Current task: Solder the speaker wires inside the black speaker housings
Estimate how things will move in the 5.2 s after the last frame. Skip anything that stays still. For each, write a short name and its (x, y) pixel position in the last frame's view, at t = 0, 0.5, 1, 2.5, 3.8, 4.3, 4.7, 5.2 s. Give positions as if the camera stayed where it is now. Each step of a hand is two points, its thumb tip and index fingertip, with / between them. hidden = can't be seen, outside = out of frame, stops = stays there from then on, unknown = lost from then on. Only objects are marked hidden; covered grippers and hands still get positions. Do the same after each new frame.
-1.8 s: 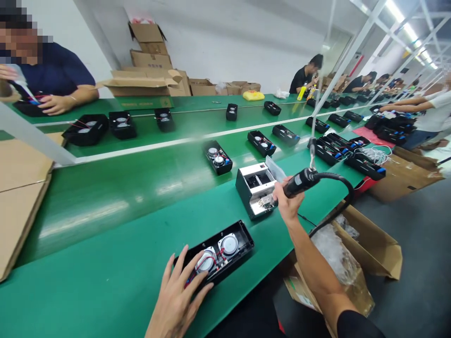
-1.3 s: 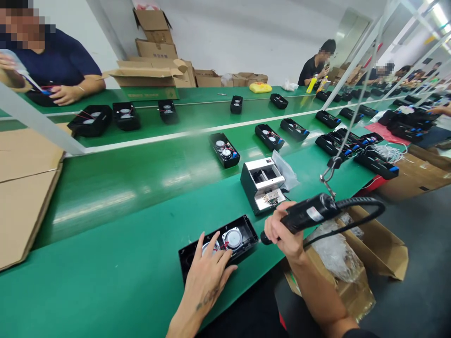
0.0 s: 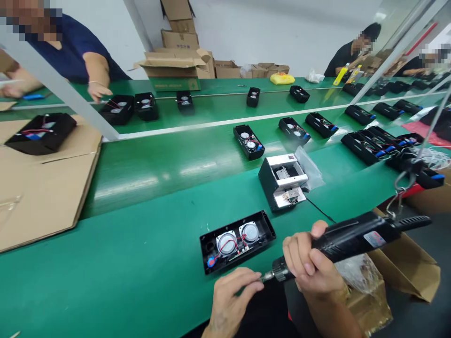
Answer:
black electric screwdriver: (338, 242) (349, 252) (354, 254) (302, 266) (303, 190) stops
black speaker housing: (237, 241) (237, 241) (237, 241) (233, 235) (222, 147) (204, 140) stops
black speaker housing: hidden (69, 266) (69, 266) (69, 266) (69, 266) (69, 266) (136, 262) (196, 258)
left hand: (260, 282)/(262, 281) (257, 273)/(255, 277) (260, 279)/(257, 274) (243, 254)/(246, 252) (216, 165)/(214, 167) (156, 236)/(161, 222) unknown
right hand: (312, 247)/(314, 239) (319, 255)/(324, 246) (320, 257)/(325, 250) (255, 249)/(263, 248) (290, 217)/(300, 208) unknown

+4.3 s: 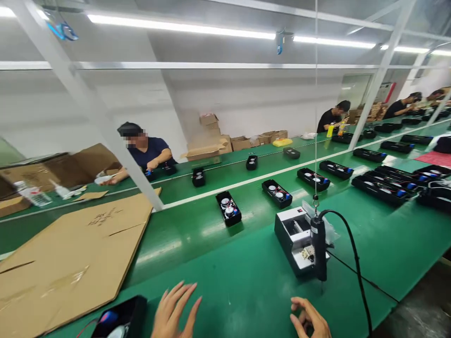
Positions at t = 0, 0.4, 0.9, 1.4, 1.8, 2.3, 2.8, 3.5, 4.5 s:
black speaker housing: (120, 321) (167, 326) (223, 332) (261, 318) (261, 316) (262, 316) (264, 319) (257, 304) (260, 305)

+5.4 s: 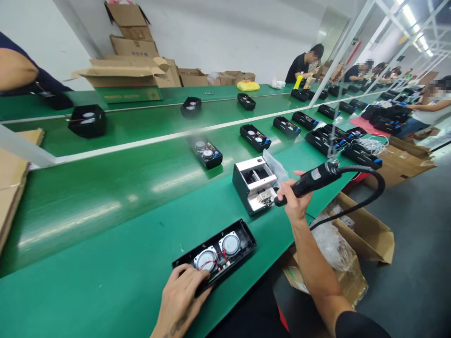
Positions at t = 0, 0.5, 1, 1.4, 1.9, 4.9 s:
black electric screwdriver: (309, 181) (277, 199) (248, 244) (238, 255) (247, 239) (241, 256)
black speaker housing: (216, 256) (219, 250) (217, 247) (216, 245) stops
left hand: (207, 277)/(207, 278) (211, 268)/(212, 264) (215, 267)/(219, 261) (213, 268)/(218, 267) (215, 266)/(217, 263) (211, 268)/(218, 259)
right hand: (279, 184)/(286, 179) (256, 207)/(264, 199) (204, 266)/(212, 246) (201, 273)/(206, 265) (207, 258)/(216, 243) (202, 271)/(210, 255)

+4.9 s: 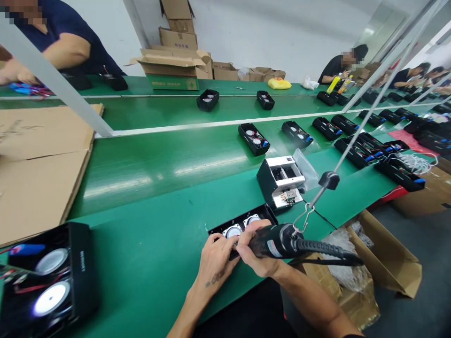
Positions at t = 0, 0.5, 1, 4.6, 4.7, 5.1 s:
black electric screwdriver: (271, 242) (270, 247) hidden (302, 192) stops
black speaker housing: (242, 228) (241, 228) hidden (218, 139) stops
black speaker housing: (49, 280) (49, 280) (49, 280) (49, 280) (49, 280) outside

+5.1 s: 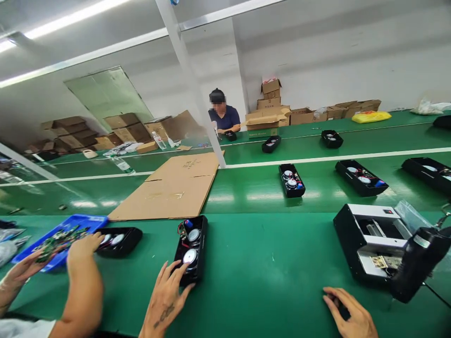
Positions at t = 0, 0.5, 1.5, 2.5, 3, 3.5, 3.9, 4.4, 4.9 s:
black electric screwdriver: (417, 265) (417, 265) (417, 265) (417, 265) (417, 265) (417, 265) (417, 265) (417, 265) (428, 270)
black speaker housing: (190, 249) (257, 273) (321, 266) (310, 268) (309, 268) (314, 269) (307, 260) (318, 262) (342, 277)
left hand: (187, 278)/(188, 264) (285, 286)/(288, 272) (284, 301)/(282, 294) (285, 296)/(293, 293) (286, 297)/(295, 295) (292, 281)/(288, 260) (292, 283)/(289, 261) (292, 287)/(288, 271) (291, 291)/(291, 286)
right hand: (327, 298)/(325, 293) (279, 306)/(293, 274) (297, 305)/(289, 299) (306, 300)/(291, 303) (303, 308)/(297, 307) (297, 284)/(292, 271) (295, 285)/(288, 267) (294, 289)/(286, 274) (404, 263)/(416, 263)

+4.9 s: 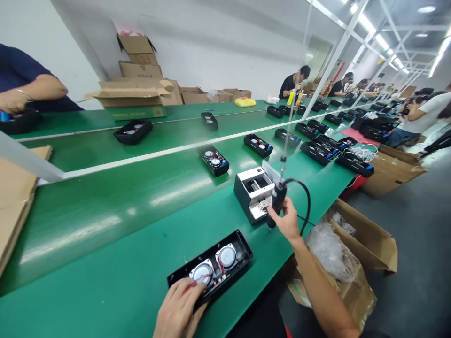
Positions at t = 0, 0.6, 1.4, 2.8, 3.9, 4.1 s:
black electric screwdriver: (277, 203) (285, 184) hidden (252, 252) hidden hidden
black speaker housing: (211, 268) (215, 257) stops
left hand: (202, 291)/(203, 285) (211, 281)/(208, 271) (210, 281)/(213, 273) (212, 278)/(216, 284) (212, 282)/(214, 269) (212, 283)/(215, 271)
right hand: (269, 205)/(274, 201) (266, 189)/(272, 188) unknown

